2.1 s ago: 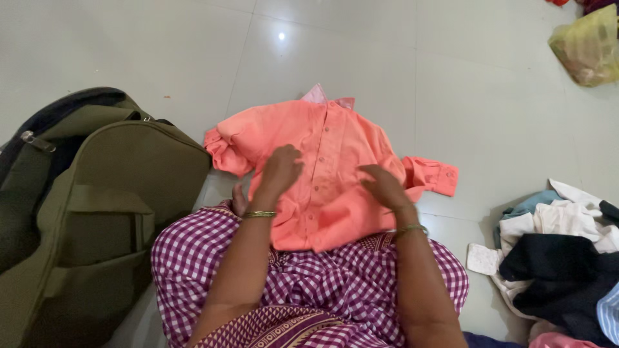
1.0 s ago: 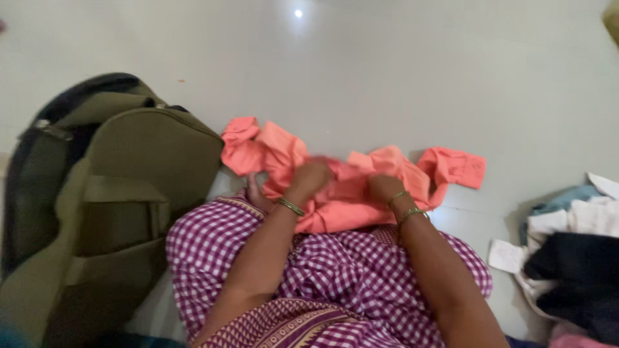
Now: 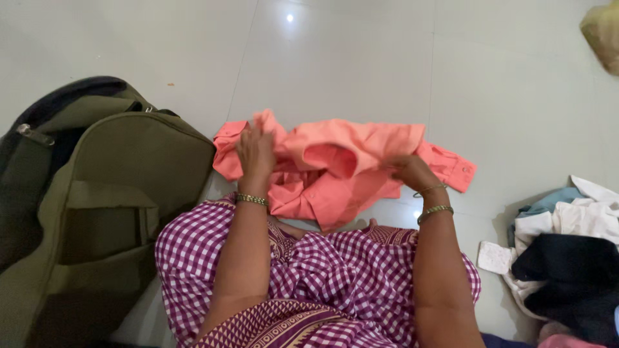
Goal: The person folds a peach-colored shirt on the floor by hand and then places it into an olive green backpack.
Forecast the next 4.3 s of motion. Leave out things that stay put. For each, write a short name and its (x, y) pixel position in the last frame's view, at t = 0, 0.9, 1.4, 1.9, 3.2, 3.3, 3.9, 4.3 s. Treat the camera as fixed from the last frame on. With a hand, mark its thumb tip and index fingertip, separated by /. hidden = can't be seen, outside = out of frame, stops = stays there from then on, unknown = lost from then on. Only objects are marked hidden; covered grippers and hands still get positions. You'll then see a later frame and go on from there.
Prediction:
peach long-sleeved shirt: (334, 169) (335, 165) (340, 171) (337, 171) (343, 186) (344, 187) (347, 183) (338, 182)
left hand: (269, 140)/(268, 123) (306, 139)/(301, 125) (297, 145)/(306, 133) (286, 149)/(290, 147) (279, 141)/(278, 131) (290, 147)/(291, 138) (291, 167)/(290, 163) (278, 148)/(276, 153)
right hand: (392, 176)/(384, 165) (395, 141)/(392, 138) (370, 175)/(373, 156) (356, 196)/(347, 189) (433, 172)/(431, 163) (430, 173)/(426, 163) (416, 166)/(413, 163) (410, 172)/(411, 169)

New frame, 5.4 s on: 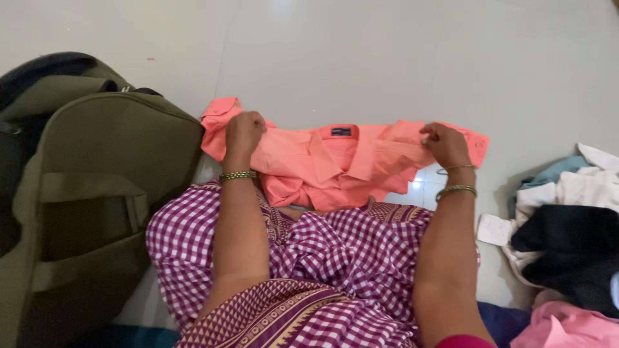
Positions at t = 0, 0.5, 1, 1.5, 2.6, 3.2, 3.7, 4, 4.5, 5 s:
peach long-sleeved shirt: (337, 164) (329, 166) (343, 153) (345, 152) (404, 46) (353, 77) (353, 78) (350, 82) (346, 81) (340, 79)
left hand: (260, 124)/(263, 126) (267, 136)/(259, 128) (262, 113)/(256, 109) (261, 119)/(254, 113) (272, 71)/(274, 66) (270, 151)/(266, 144) (322, 165)/(322, 163) (336, 181)/(336, 177) (328, 172)/(327, 167) (330, 192)/(332, 185)
right hand: (424, 142)/(424, 132) (404, 150)/(406, 141) (441, 127)/(444, 125) (454, 147)/(457, 139) (460, 162)/(452, 161) (403, 171)/(398, 158) (402, 160)/(399, 152) (437, 170)/(443, 163) (419, 162)/(425, 162) (406, 124)/(404, 122)

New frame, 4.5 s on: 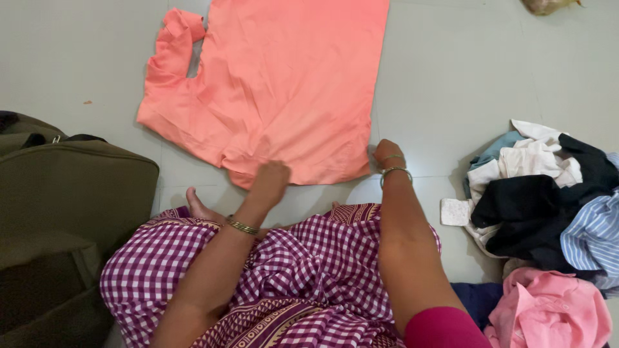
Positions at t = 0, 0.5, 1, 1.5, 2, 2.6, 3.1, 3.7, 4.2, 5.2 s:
peach long-sleeved shirt: (285, 87) (277, 87) (254, 86) (249, 88) (272, 102) (290, 112) (289, 119) (296, 123) (279, 127) (297, 101)
left hand: (283, 181)/(282, 175) (292, 199)/(292, 192) (293, 203)/(290, 198) (286, 209)/(291, 196) (287, 184)/(277, 175) (251, 169)/(246, 133) (228, 152)/(205, 142) (205, 141)/(190, 113) (188, 122)/(186, 119) (212, 95)/(204, 87)
right hand: (375, 152)/(381, 150) (350, 120)/(348, 117) (325, 123)/(330, 117) (406, 121)/(414, 121) (400, 109)/(400, 104) (333, 200)/(342, 196) (357, 148)/(348, 137) (378, 200)/(368, 190) (353, 111)/(361, 99) (359, 100)/(375, 74)

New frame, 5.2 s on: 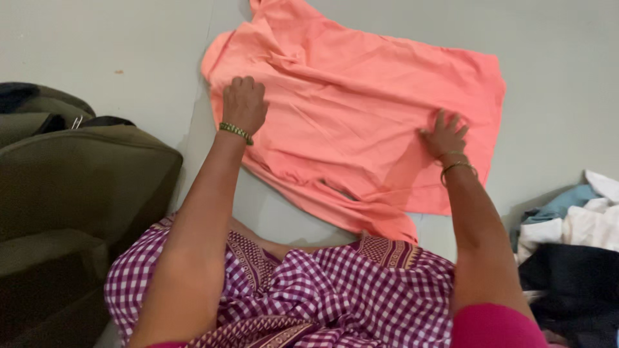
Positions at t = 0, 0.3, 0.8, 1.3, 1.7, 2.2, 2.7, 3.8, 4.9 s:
peach long-sleeved shirt: (353, 121) (365, 119) (366, 148) (368, 155) (365, 151) (364, 166) (361, 170) (357, 133) (346, 136)
left hand: (266, 101)/(260, 92) (278, 163)/(278, 159) (297, 218)/(296, 216) (265, 190)/(261, 184) (246, 179)/(227, 179) (241, 186)/(234, 182) (232, 214)/(201, 193) (245, 141)/(241, 137) (309, 174)/(315, 174)
right hand: (417, 128)/(441, 104) (451, 170)/(432, 157) (449, 256)/(451, 250) (453, 257)/(461, 252) (453, 261)/(460, 254) (483, 257)/(480, 254) (486, 255)/(482, 252) (398, 241)/(397, 206) (351, 196)/(349, 183)

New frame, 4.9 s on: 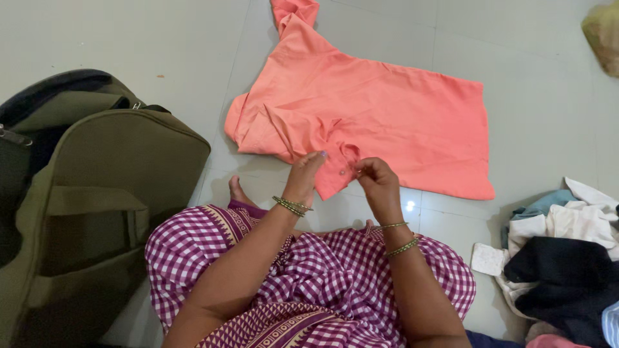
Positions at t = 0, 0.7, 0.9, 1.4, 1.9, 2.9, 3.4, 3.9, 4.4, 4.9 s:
peach long-sleeved shirt: (358, 121) (355, 123) (360, 126) (365, 135) (359, 134) (362, 129) (359, 121) (353, 131) (350, 157) (345, 146)
left hand: (323, 156)/(328, 157) (289, 138)/(287, 133) (267, 135)/(262, 125) (307, 175)/(310, 172) (306, 165)/(310, 163) (341, 139)/(340, 137) (335, 104)/(339, 92) (335, 172)/(334, 145) (325, 141)/(324, 130) (337, 54)/(347, 44)
right hand: (360, 175)/(359, 163) (498, 173)/(498, 168) (554, 203)/(571, 193) (564, 236)/(559, 238) (477, 244)/(476, 241) (484, 228)/(490, 225) (470, 179)/(479, 172) (415, 200)/(424, 179) (438, 188)/(442, 175) (471, 117)/(472, 92)

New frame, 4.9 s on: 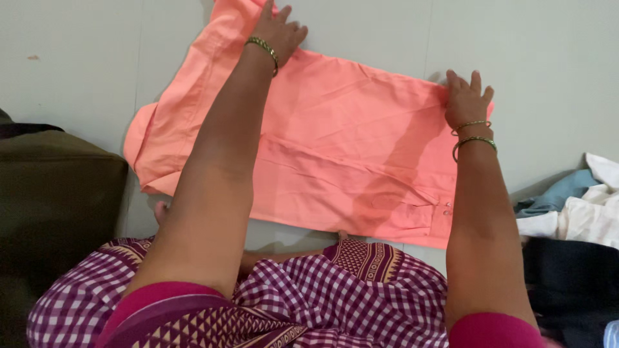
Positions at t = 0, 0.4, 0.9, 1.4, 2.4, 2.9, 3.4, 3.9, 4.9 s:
peach long-sleeved shirt: (314, 145) (323, 160) (318, 186) (306, 176) (304, 161) (301, 159) (304, 163) (310, 160) (306, 164)
left hand: (292, 39)/(302, 26) (243, 66)/(237, 67) (240, 214)/(238, 208) (318, 184)/(309, 148) (322, 169)/(315, 141) (322, 165)/(310, 138) (321, 166)/(310, 138) (289, 152)/(265, 130) (300, 161)/(280, 135)
right hand: (450, 100)/(451, 72) (474, 138)/(470, 138) (440, 238)/(437, 231) (374, 201)/(380, 176) (365, 159)/(380, 134) (390, 172)/(405, 151) (374, 165)/(391, 142) (404, 169)/(428, 154) (377, 175)/(395, 151)

